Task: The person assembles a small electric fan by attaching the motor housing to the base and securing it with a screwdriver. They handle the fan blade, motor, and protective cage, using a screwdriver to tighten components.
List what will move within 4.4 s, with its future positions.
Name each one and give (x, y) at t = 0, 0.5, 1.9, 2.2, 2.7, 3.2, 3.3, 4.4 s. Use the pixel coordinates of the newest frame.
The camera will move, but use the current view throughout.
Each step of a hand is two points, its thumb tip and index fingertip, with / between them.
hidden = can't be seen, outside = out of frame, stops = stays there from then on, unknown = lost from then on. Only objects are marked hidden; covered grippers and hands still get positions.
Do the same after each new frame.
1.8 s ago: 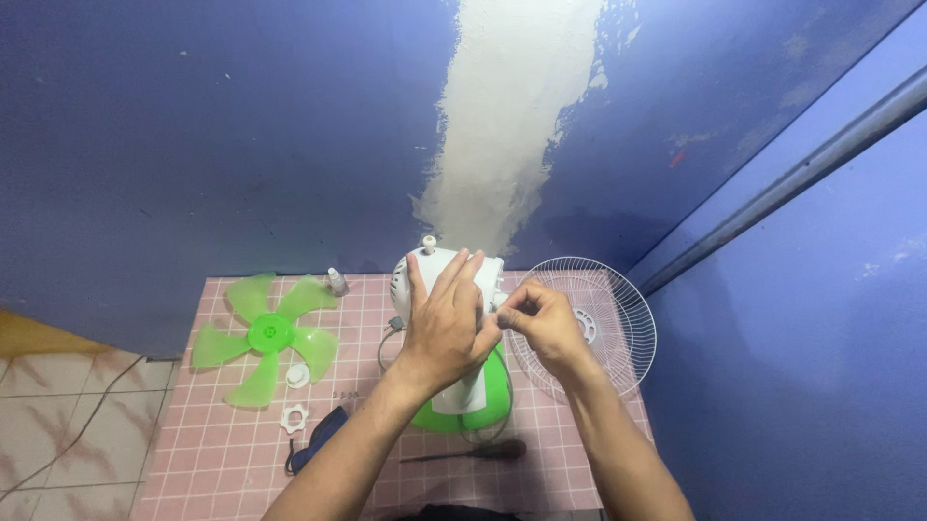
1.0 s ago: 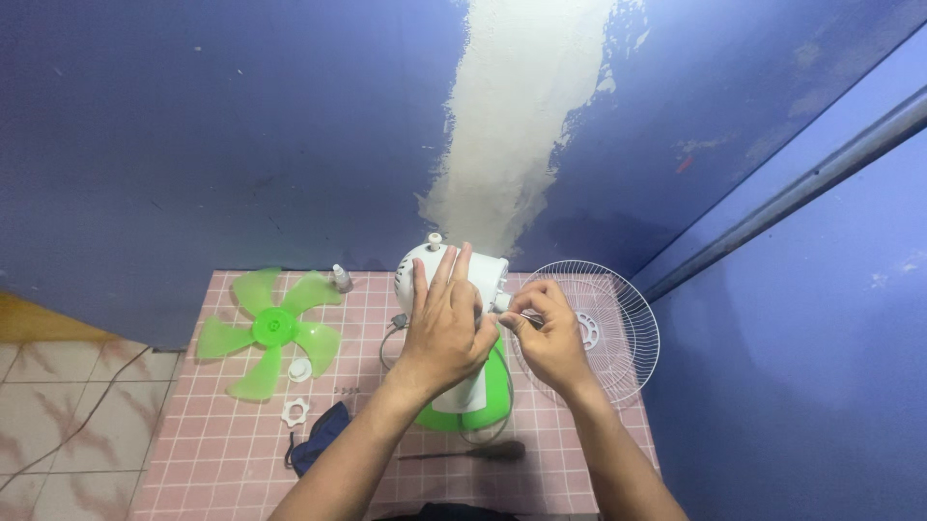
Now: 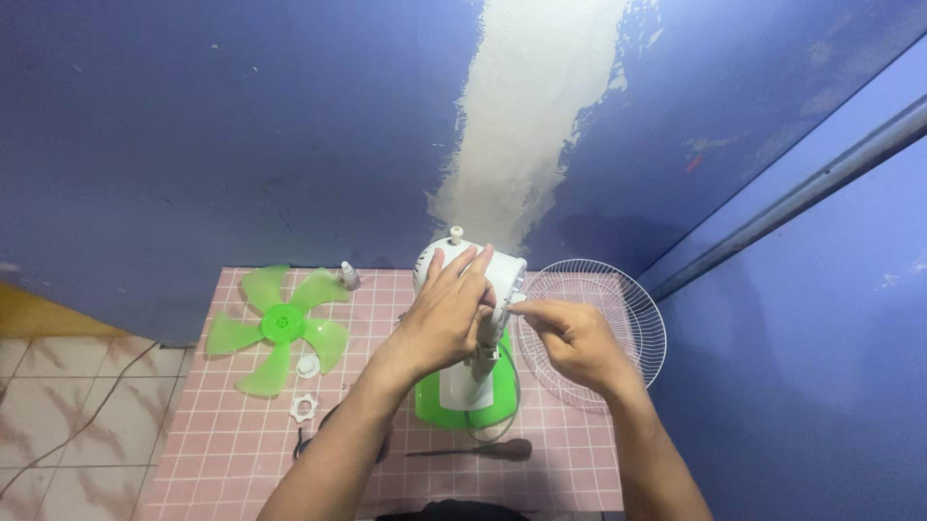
white and green fan body with motor housing: (475, 295) (470, 294) (451, 294) (447, 294) (444, 290) (454, 293) (456, 293) (472, 293)
left hand: (487, 314)/(488, 298) (500, 314)/(491, 265) (494, 315)/(484, 290) (493, 315)/(482, 297) (493, 312)/(476, 294) (487, 309)/(481, 266) (488, 309)/(483, 265) (494, 307)/(484, 286)
right hand: (535, 325)/(514, 309) (539, 326)/(518, 308) (525, 337)/(512, 314) (515, 338)/(506, 317) (502, 327)/(507, 331) (536, 318)/(512, 305) (538, 317)/(515, 303) (542, 319)/(530, 314)

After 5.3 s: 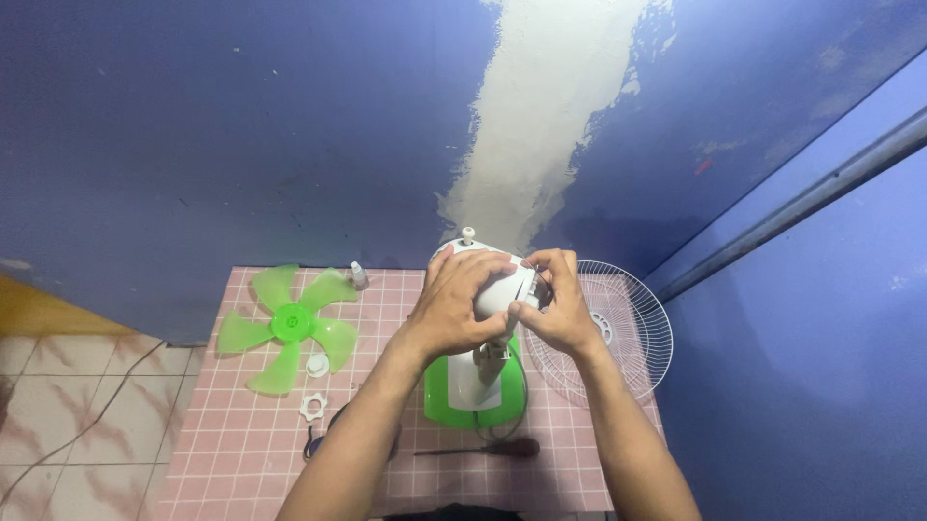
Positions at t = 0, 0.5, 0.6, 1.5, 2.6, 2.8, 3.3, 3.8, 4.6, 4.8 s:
white and green fan body with motor housing: (488, 294) (493, 293) (494, 290) (507, 287) (496, 292) (495, 293) (497, 292) (496, 298) (492, 301) (490, 301)
left hand: (506, 320)/(509, 268) (500, 322)/(508, 267) (503, 318)/(509, 268) (526, 313)/(511, 274) (462, 334)/(464, 317) (460, 333)/(463, 320) (484, 347)/(476, 338) (492, 349)/(475, 344) (487, 355)/(480, 345) (470, 347)/(464, 320)
right hand: (511, 307)/(528, 266) (542, 287)/(538, 267) (542, 286)/(539, 273) (545, 294)/(550, 291) (544, 299)/(546, 299) (546, 300)/(545, 296) (530, 325)/(526, 308) (528, 328)/(524, 311) (541, 325)/(538, 316) (550, 354)/(544, 347)

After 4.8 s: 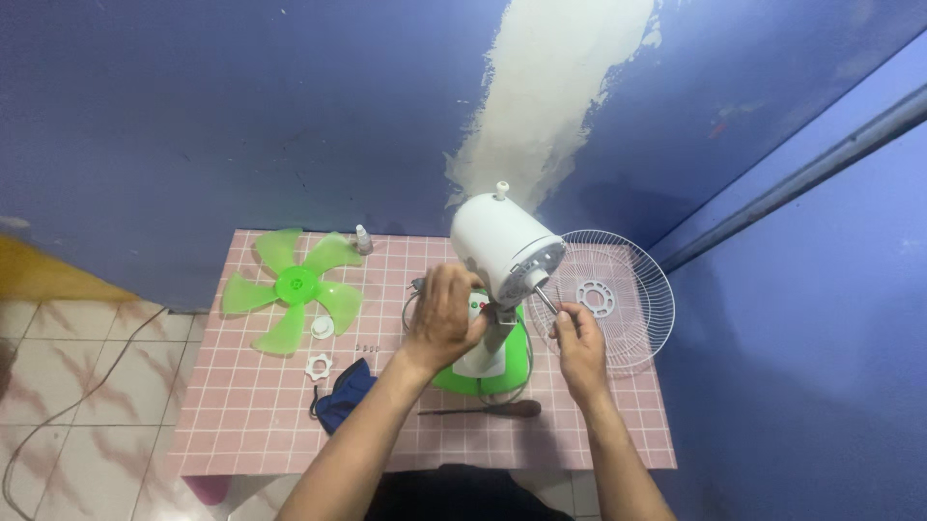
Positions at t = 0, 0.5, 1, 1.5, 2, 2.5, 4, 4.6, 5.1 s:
small thin metal prying tool: (555, 327) (520, 330) (516, 324) (516, 323) (518, 326) hidden (520, 327) (511, 321) (512, 319)
left hand: (481, 310)/(476, 282) (488, 316)/(540, 245) (490, 317)/(532, 245) (491, 317)/(531, 242) (484, 307)/(528, 235) (492, 311)/(528, 237) (494, 311)/(518, 233) stops
right hand: (559, 319)/(553, 312) (529, 347)/(526, 333) (522, 349)/(517, 325) (508, 350)/(517, 322) (519, 350)/(521, 324) (542, 321)/(569, 287) (526, 338)/(525, 332) (516, 341)/(516, 320) (518, 329)/(513, 322)

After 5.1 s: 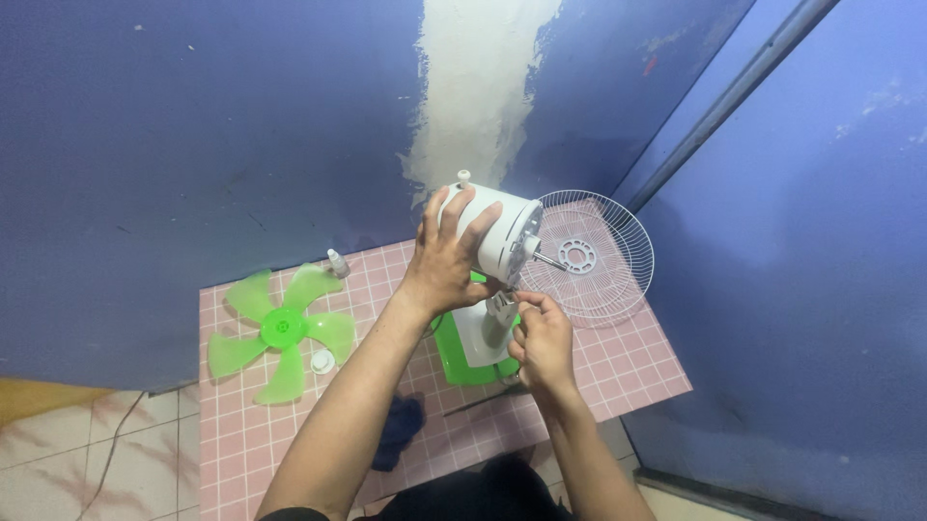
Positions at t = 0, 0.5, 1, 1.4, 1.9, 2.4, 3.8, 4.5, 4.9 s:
left hand: (497, 287)/(497, 207) (496, 283)/(499, 208) (495, 279)/(497, 207) (505, 276)/(498, 206) (502, 285)/(501, 209) (505, 280)/(501, 208) (514, 280)/(495, 209) (517, 280)/(508, 211) (521, 300)/(510, 209)
right hand: (522, 302)/(516, 297) (524, 293)/(515, 292) (513, 298)/(508, 291) (517, 296)/(517, 289) (528, 285)/(519, 288) (521, 299)/(520, 296) (514, 314)/(518, 313) (503, 313)/(504, 319) (520, 317)/(512, 317)

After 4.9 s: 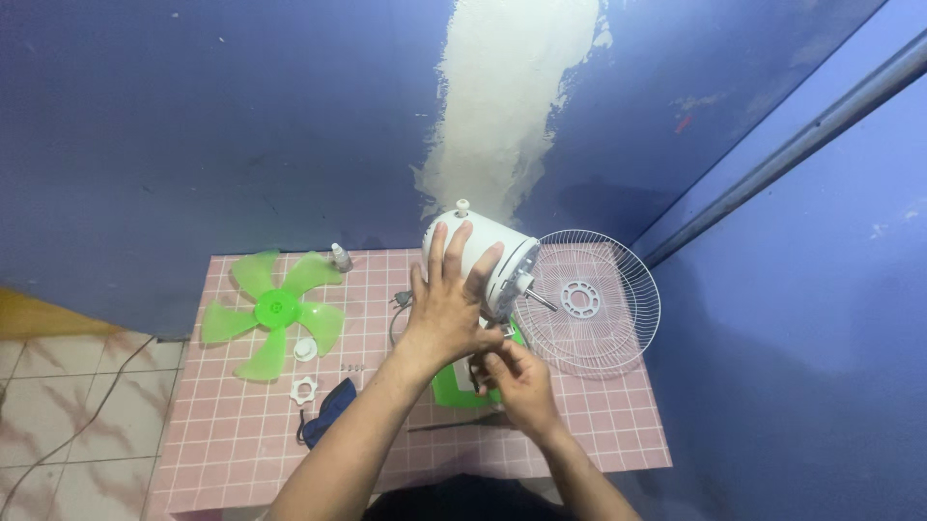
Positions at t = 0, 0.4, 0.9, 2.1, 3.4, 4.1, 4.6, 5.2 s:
small thin metal prying tool: hidden hidden hidden (485, 381) (502, 337) stops
left hand: (496, 339)/(498, 248) (502, 339)/(501, 250) (473, 329)/(445, 274) (479, 348)/(478, 336) (469, 328)/(486, 263) (484, 325)/(502, 251) (485, 326)/(507, 249) (487, 321)/(506, 239)
right hand: (494, 355)/(486, 353) (509, 333)/(548, 246) (505, 304)/(542, 245) (500, 302)/(542, 247) (507, 364)/(504, 341) (514, 362)/(507, 337) (517, 363)/(512, 336) (500, 362)/(512, 335)

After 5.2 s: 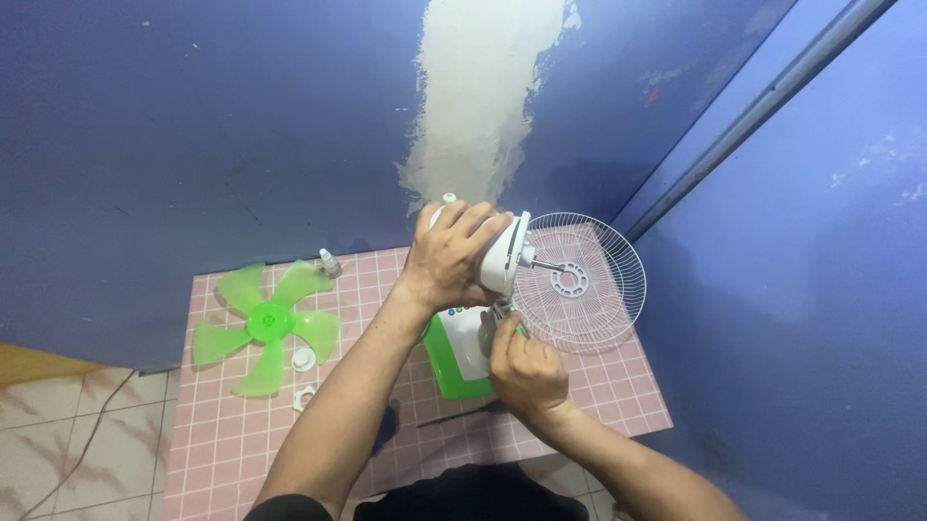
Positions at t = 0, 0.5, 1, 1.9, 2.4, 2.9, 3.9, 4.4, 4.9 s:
left hand: (494, 300)/(506, 217) (496, 305)/(528, 209) (498, 303)/(519, 213) (503, 303)/(520, 211) (500, 308)/(523, 216) (499, 305)/(522, 217) (506, 301)/(519, 210) stops
right hand: (510, 338)/(519, 311) (511, 334)/(520, 310) (518, 334)/(524, 311) (522, 332)/(523, 308) (550, 312)/(532, 303) (547, 320)/(533, 309) (542, 333)/(536, 304) (537, 330)/(533, 304) (533, 334)/(532, 304)

